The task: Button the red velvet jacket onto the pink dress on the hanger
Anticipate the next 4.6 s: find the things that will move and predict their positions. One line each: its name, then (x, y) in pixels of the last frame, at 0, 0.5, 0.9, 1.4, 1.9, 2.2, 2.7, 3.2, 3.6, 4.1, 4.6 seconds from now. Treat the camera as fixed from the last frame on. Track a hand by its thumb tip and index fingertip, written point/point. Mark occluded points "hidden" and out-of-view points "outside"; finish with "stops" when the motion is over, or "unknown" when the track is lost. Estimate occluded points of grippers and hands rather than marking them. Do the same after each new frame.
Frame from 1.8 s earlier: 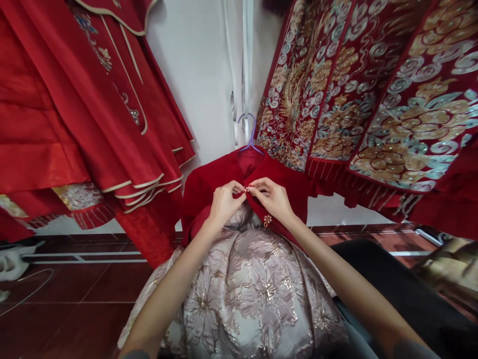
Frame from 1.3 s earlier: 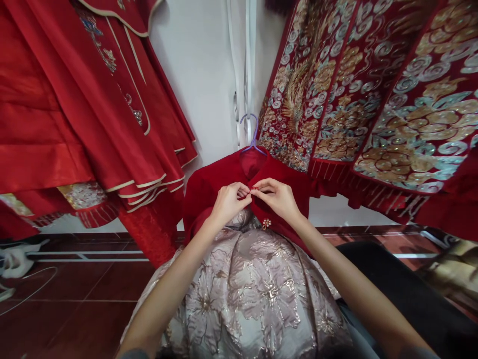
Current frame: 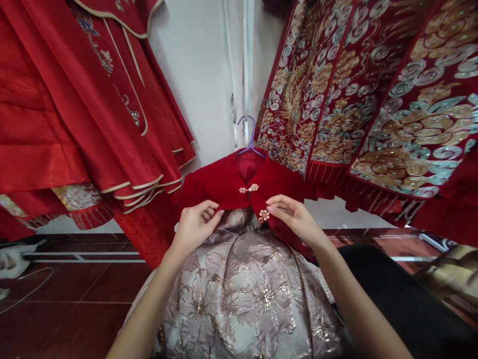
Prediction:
red velvet jacket: (245, 191) (243, 201) (243, 201) (243, 196) (242, 197) (243, 193) (242, 193) (241, 201) stops
left hand: (226, 216)/(226, 214) (235, 225)/(236, 219) (223, 214)/(214, 208) (226, 214)/(223, 207) (226, 213)/(223, 208) (225, 214)/(223, 209) (220, 218)/(219, 211) (221, 246)/(221, 246) (224, 239)/(226, 235) stops
right hand: (268, 209)/(265, 205) (259, 227)/(245, 230) (246, 229)/(242, 229) (235, 213)/(229, 209) (235, 212)/(230, 210) (231, 210)/(228, 209) (238, 212)/(235, 207) (255, 228)/(250, 224) (250, 239)/(255, 234) (229, 231)/(229, 229) (229, 232)/(229, 231)

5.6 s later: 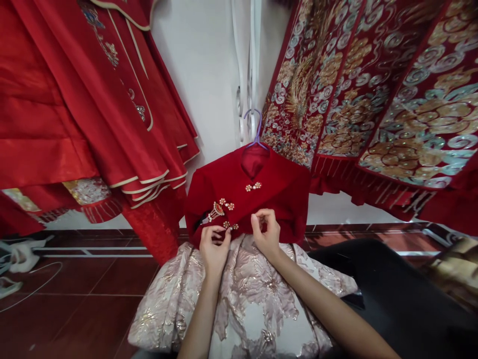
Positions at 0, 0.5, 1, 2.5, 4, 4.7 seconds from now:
red velvet jacket: (248, 195) (248, 196) (248, 196) (263, 195) (258, 164) (257, 167)
left hand: (227, 230)/(222, 229) (232, 231)/(229, 230) (233, 231)/(227, 229) (253, 189)/(254, 185) (238, 177)/(236, 159) (221, 173)/(213, 163)
right hand: (254, 216)/(254, 220) (238, 227)/(239, 226) (238, 231)/(238, 228) (285, 224)/(274, 219) (259, 179)/(271, 168) (293, 174)/(298, 172)

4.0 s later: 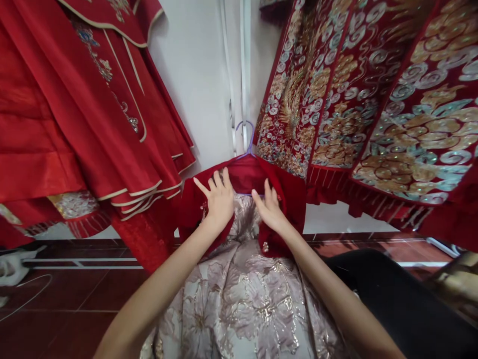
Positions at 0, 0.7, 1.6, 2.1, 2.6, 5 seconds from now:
red velvet jacket: (245, 182) (243, 189) (186, 235) stops
left hand: (231, 191)/(229, 172) (213, 186)/(206, 176) (204, 174)/(205, 189) (220, 174)/(212, 176) (223, 184)/(224, 188) (224, 194)/(230, 197)
right hand: (252, 193)/(265, 181) (287, 187)/(293, 185) (298, 178)/(300, 185) (311, 184)/(308, 183) (316, 200)/(313, 195) (297, 181)/(298, 169)

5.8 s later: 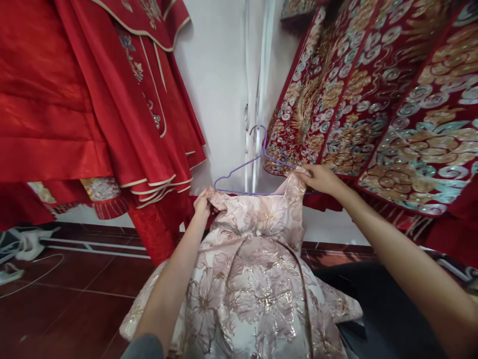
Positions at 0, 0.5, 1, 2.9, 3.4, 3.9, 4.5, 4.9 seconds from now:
red velvet jacket: (211, 217) (211, 217) (211, 217) hidden (197, 230) (204, 217) (308, 211) (252, 184)
left hand: (210, 193)/(207, 188) (214, 180)/(214, 176) (231, 172)/(230, 170) unknown
right hand: (296, 175)/(299, 178) (294, 177)/(294, 175) (290, 174)/(289, 178) unknown

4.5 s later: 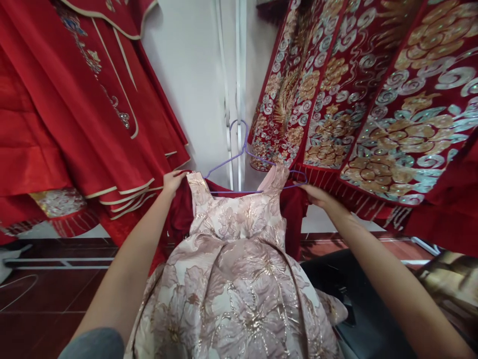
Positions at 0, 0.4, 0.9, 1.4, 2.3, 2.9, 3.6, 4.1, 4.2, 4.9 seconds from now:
red velvet jacket: (293, 209) (237, 184) (239, 188) (240, 182) (242, 180) (241, 185) (241, 181) stops
left hand: (188, 172)/(187, 171) (191, 166)/(190, 165) (198, 178)/(195, 169) (188, 167)/(187, 171) (230, 204)/(225, 203) (234, 203)/(235, 198) (241, 202)/(239, 203) stops

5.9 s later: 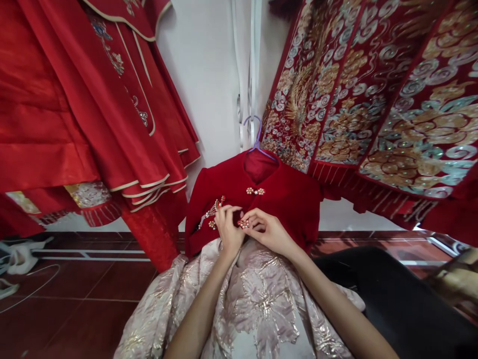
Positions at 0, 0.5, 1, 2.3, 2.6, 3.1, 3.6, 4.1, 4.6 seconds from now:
left hand: (241, 217)/(239, 210) (226, 210)/(223, 203) (228, 205)/(225, 202) (218, 241)/(214, 237) (220, 240)/(218, 240) (240, 241)/(244, 242) (236, 243)/(235, 241) stops
right hand: (246, 231)/(244, 222) (242, 216)/(239, 210) (233, 204)/(228, 202) (254, 233)/(252, 226) (259, 233)/(260, 229) (249, 229)/(254, 219) (242, 234)/(244, 227) (244, 238)/(236, 240) (241, 236)/(235, 235)

